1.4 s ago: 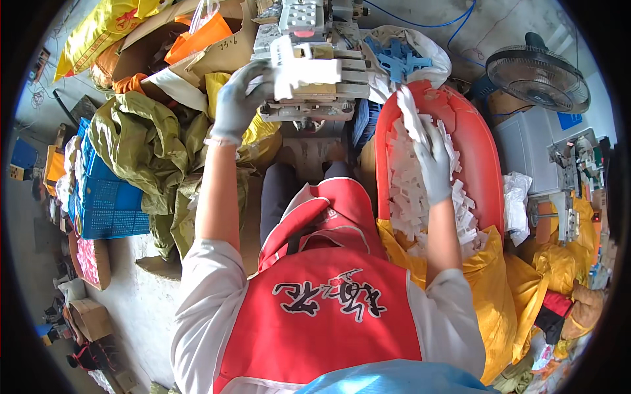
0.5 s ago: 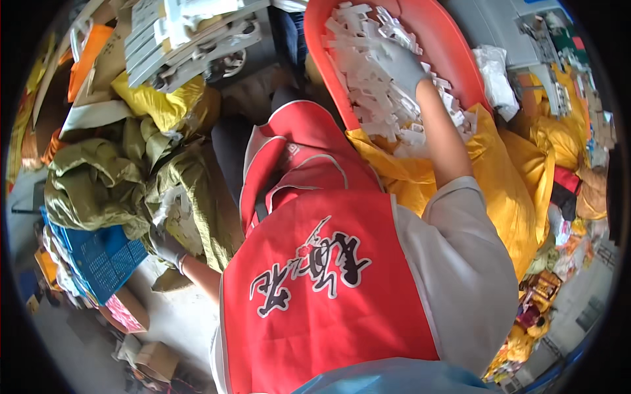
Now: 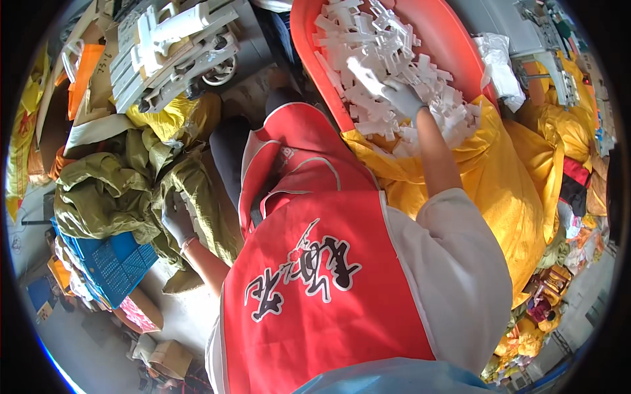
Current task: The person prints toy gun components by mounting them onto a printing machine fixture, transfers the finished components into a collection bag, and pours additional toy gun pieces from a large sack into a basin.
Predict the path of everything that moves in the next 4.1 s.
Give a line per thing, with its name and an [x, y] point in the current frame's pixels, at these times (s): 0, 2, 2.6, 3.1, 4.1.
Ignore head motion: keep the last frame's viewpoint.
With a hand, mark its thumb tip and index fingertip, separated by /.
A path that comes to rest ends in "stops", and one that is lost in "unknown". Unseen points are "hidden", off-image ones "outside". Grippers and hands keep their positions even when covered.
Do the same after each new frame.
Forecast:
white plastic toy gun piece: [166, 31] [127, 148] [161, 213] hidden hidden
white plastic toy gun piece: [367, 77] [147, 31] [155, 44] stops
left hand: [175, 194]/[172, 189] [126, 179]/[117, 178] [157, 237]/[154, 236] [167, 186]/[165, 180] [120, 137]/[115, 125]
right hand: [382, 89]/[381, 86] [206, 11]/[182, 2] [333, 44]/[331, 32] [362, 98]/[363, 89] [382, 106]/[378, 92]

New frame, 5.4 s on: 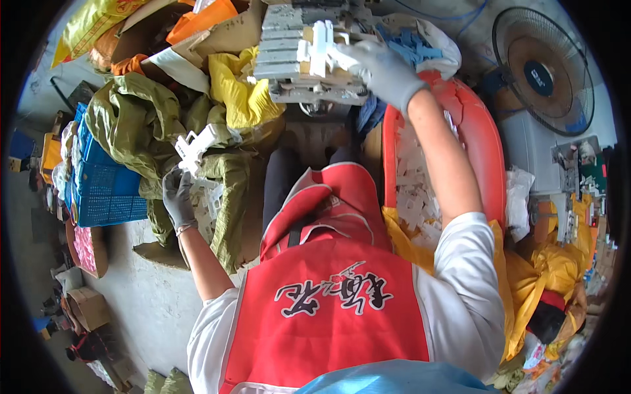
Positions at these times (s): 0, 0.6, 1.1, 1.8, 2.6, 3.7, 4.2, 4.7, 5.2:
white plastic toy gun piece: [320, 49] [327, 51] [327, 51] [327, 51] [327, 51] [181, 159] hidden hidden hidden
white plastic toy gun piece: hidden hidden [414, 183] [403, 203] [423, 184] [324, 55] [330, 57] stops
left hand: [185, 173]/[181, 168] [180, 194]/[178, 192] [206, 181]/[206, 177] [223, 170]/[225, 161] [272, 66]/[271, 49] [179, 184]/[175, 179] [196, 190]/[194, 184] [220, 166]/[222, 158] [234, 103]/[236, 92]
right hand: [356, 65]/[339, 46] [412, 169]/[416, 160] [425, 171]/[420, 173] [408, 196]/[410, 190] [420, 202]/[425, 187] [364, 74]/[353, 48] [416, 204]/[418, 196] [414, 192]/[418, 175] [426, 202]/[430, 189]

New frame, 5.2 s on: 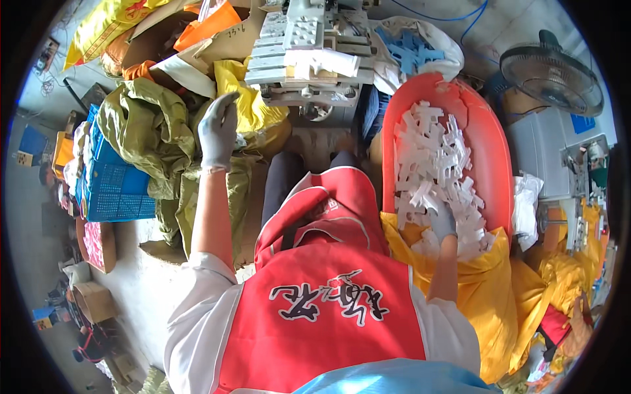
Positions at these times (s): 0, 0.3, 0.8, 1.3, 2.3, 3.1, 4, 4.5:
white plastic toy gun piece: [319, 62] [319, 62] [276, 60] [194, 159] hidden hidden hidden hidden
white plastic toy gun piece: [424, 195] [435, 159] [393, 75] [315, 52] [319, 57] [319, 57] [243, 71] [202, 145]
white plastic toy gun piece: hidden hidden hidden hidden [421, 163] [419, 187] [343, 47] [314, 52]
left hand: [233, 105]/[235, 94] [276, 64]/[275, 43] [249, 79]/[244, 63] [190, 182]/[186, 175] [217, 171]/[218, 165] [244, 86]/[245, 75] [225, 95]/[216, 85] [196, 168]/[193, 164]
right hand: [429, 210]/[434, 198] [444, 181]/[442, 172] [414, 105]/[415, 85] [353, 67]/[335, 50] [426, 163]/[426, 156] [423, 195]/[419, 190] [375, 73]/[374, 47] [354, 63]/[341, 45]

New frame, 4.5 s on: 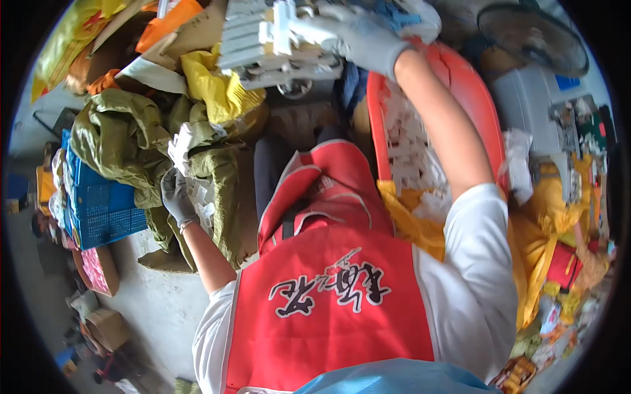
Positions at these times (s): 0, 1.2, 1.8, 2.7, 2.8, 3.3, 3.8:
white plastic toy gun piece: [286, 28] [291, 32] [291, 32] [178, 118] [169, 145] hidden hidden
white plastic toy gun piece: hidden [387, 148] [403, 119] [289, 22] [287, 25] stops
left hand: [179, 172]/[175, 169] [208, 157]/[208, 152] [229, 57]/[224, 43] [168, 147]/[160, 141] [165, 172]/[158, 167] [164, 206]/[160, 206] [194, 181]/[193, 176]
right hand: [330, 33]/[314, 16] [385, 160]/[383, 148] [415, 134]/[407, 125] [331, 32]/[314, 12] [326, 34]/[303, 18] [416, 90]/[409, 78] [406, 118]/[405, 110]

